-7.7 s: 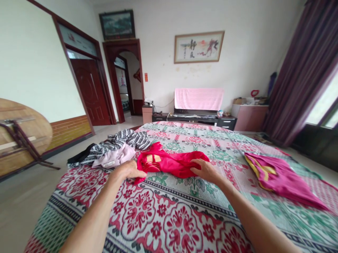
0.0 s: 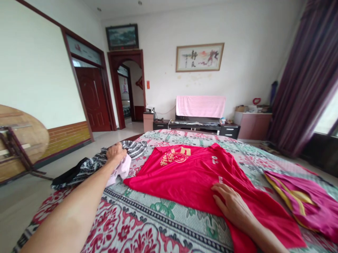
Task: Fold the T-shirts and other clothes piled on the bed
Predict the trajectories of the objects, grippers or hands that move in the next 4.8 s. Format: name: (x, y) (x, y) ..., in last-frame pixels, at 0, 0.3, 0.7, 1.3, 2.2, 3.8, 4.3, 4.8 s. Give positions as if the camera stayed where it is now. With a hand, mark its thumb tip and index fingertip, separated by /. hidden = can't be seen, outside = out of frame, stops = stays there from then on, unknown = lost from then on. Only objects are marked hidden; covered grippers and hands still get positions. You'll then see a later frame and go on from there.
red T-shirt with gold print: (191, 177) (191, 177) (191, 177) (191, 177) (191, 177) (192, 179) (191, 184) (192, 185)
pale pink garment: (121, 167) (120, 165) (121, 167) (120, 165) (120, 162) (112, 170) stops
black-and-white striped garment: (105, 156) (100, 155) (97, 160) (106, 155) stops
left hand: (124, 149)/(120, 148) (121, 148)/(116, 146) (130, 164)/(123, 149) (114, 163)/(119, 157) (122, 165)/(121, 155) (128, 178)/(135, 176) (118, 175)/(120, 173) (128, 168)/(133, 165)
right hand: (215, 195)/(209, 189) (215, 194)/(210, 189) (214, 194)/(210, 189) (215, 195)/(210, 189) (215, 194)/(210, 190) (256, 224)/(246, 224) (269, 246)/(256, 244) (267, 197)/(257, 187)

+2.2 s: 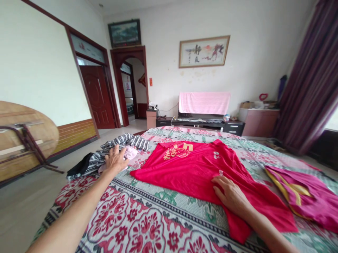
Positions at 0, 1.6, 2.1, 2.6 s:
pale pink garment: (127, 155) (120, 162) stops
left hand: (128, 158)/(127, 149) (134, 170)/(140, 168) (125, 167)/(127, 165) (134, 161)/(138, 159)
right hand: (215, 186)/(210, 182) (252, 211)/(242, 211) (263, 229)/(251, 228) (265, 188)/(256, 180)

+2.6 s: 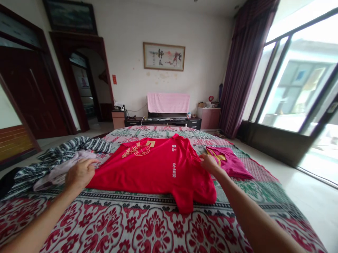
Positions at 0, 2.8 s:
left hand: (90, 164)/(96, 161) (109, 169)/(109, 164)
right hand: (203, 162)/(199, 158) (205, 163)/(203, 164)

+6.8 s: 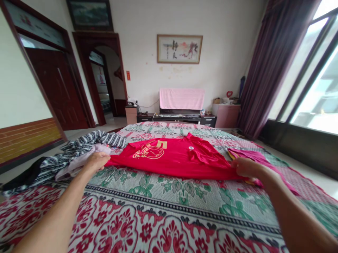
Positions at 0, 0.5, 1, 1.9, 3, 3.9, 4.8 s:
red T-shirt with gold print: (172, 158) (174, 165) stops
left hand: (111, 157)/(108, 158) (103, 171)/(105, 171) (115, 168)/(116, 165) (111, 154)/(109, 155) (115, 167)/(114, 169) (115, 162)/(119, 157) (111, 154)/(113, 151)

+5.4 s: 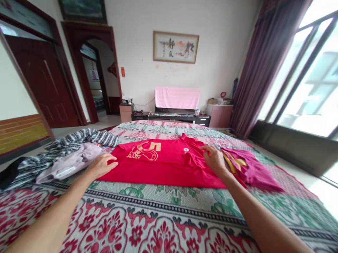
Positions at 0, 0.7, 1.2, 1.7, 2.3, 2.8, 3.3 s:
left hand: (116, 163)/(116, 161) (116, 162)/(116, 160) (116, 162)/(116, 160) (116, 162)/(115, 160) (115, 160)/(116, 161) (127, 150)/(129, 147) (113, 146)/(115, 145)
right hand: (206, 152)/(199, 149) (204, 149)/(202, 153) (210, 154)/(206, 155) (198, 160)/(194, 155) stops

